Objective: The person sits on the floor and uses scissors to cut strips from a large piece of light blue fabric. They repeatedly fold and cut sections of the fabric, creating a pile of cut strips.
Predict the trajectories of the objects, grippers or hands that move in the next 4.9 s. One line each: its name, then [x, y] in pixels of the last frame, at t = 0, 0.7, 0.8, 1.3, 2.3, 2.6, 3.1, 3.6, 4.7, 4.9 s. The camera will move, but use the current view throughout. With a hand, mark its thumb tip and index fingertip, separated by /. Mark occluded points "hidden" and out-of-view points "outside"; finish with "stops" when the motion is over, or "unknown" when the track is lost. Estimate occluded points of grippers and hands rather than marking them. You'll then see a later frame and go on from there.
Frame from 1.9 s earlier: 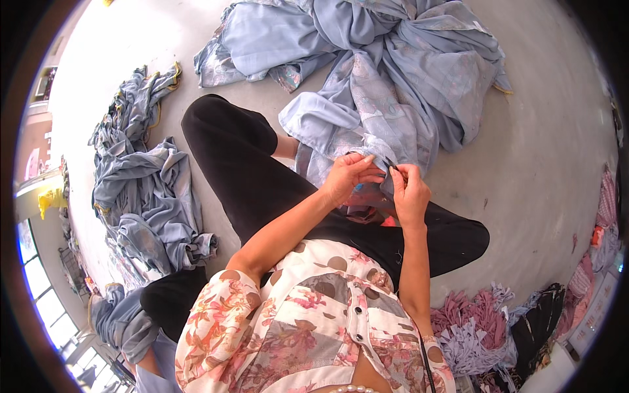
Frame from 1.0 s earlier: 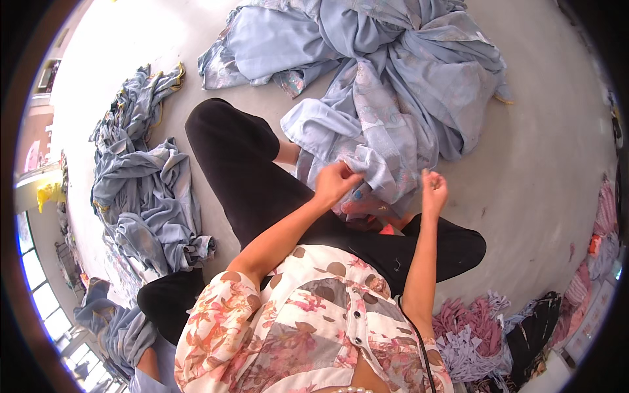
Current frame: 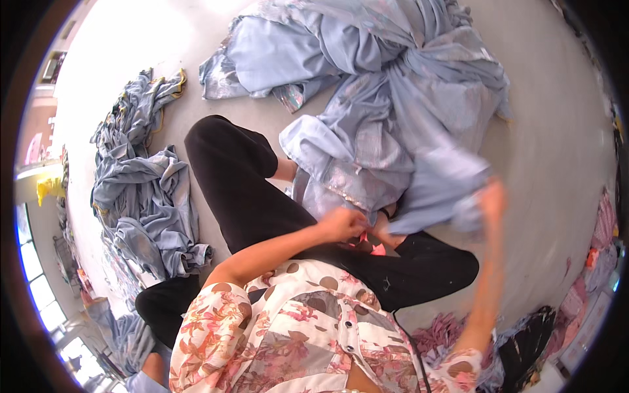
small thread snips: [427, 214] [372, 210] [369, 206] [396, 203] [524, 186] [408, 97] [424, 167] [429, 207] [446, 249] [461, 250]
light blue patterned cloth: [437, 162] [464, 138] stops
light blue patterned cloth: [346, 145] [370, 148] [376, 148] [391, 169] [366, 113] [358, 138] [365, 150] [371, 157] [373, 168] [372, 170]
left hand: [361, 228]/[362, 220] [344, 174]/[341, 175] [350, 166]/[349, 166] [345, 100]/[351, 112] [174, 27]/[197, 11] [389, 205]/[391, 179] [350, 171]/[364, 177] [338, 123]/[359, 125] [317, 136]/[333, 129] [330, 149]/[341, 147]
right hand: [477, 192]/[487, 180] [363, 210]/[379, 197] [362, 208]/[375, 197] [362, 229]/[366, 225] [503, 172]/[505, 167] [400, 104]/[403, 95] [374, 212]/[382, 207] [420, 199]/[419, 200] [446, 235]/[450, 236] [459, 238]/[462, 239]

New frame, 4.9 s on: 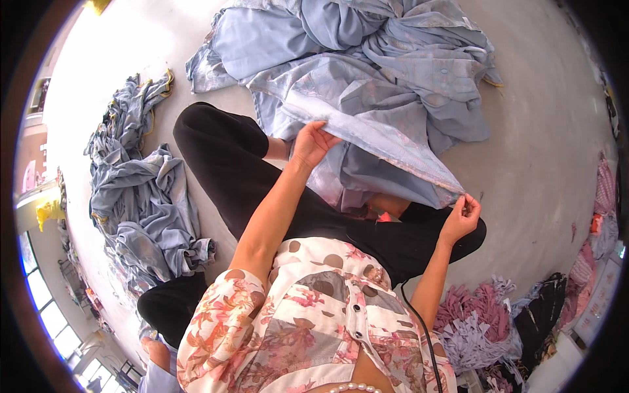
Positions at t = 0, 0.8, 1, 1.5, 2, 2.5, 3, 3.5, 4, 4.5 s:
small thread snips: [466, 207] [401, 177] [408, 183] [425, 195] [483, 219] [494, 226] hidden hidden hidden [417, 169]
light blue patterned cloth: [364, 126] [326, 114] [336, 116] [341, 117] [351, 124] [359, 128] [360, 133] [449, 99] [436, 87] [436, 87]
light blue patterned cloth: hidden hidden hidden hidden hidden hidden hidden [341, 129] [347, 125] [361, 128]
left hand: [320, 122]/[331, 118] [351, 155]/[360, 154] [351, 155]/[361, 155] [345, 149]/[349, 140] [329, 146]/[332, 139] [330, 139]/[335, 141] [394, 236]/[396, 236] [342, 178]/[333, 176] [386, 141]/[376, 148] [374, 195]/[357, 148]
right hand: [462, 196]/[465, 196] [402, 178]/[401, 169] [408, 183]/[408, 174] [424, 191]/[425, 186] [479, 212]/[480, 211] [492, 214]/[488, 215] [422, 196]/[427, 183] [484, 119]/[491, 113] [363, 174]/[374, 167] [434, 134]/[425, 130]

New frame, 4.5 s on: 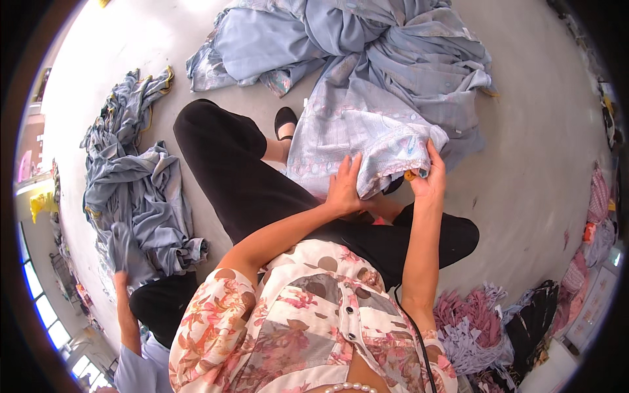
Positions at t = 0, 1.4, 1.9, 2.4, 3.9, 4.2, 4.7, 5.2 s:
small thread snips: [413, 175] [461, 193] [474, 196] [471, 205] [367, 170] [361, 162] [368, 165] [382, 167]
light blue patterned cloth: [359, 133] [363, 128] [380, 125] [371, 136] [352, 124] [352, 123] stops
left hand: [369, 199]/[354, 153] [325, 166]/[321, 160] [359, 157]/[369, 155] [337, 160]/[338, 151] [332, 145]/[331, 139] [336, 146]/[334, 141] [341, 148]/[341, 144] [345, 155]/[345, 151]
right hand: [430, 141]/[421, 136] [461, 174]/[454, 170] [479, 175]/[470, 167] [465, 190]/[460, 189] [362, 170]/[368, 165] [359, 164]/[367, 159] [363, 166]/[370, 162] [374, 163]/[379, 161]

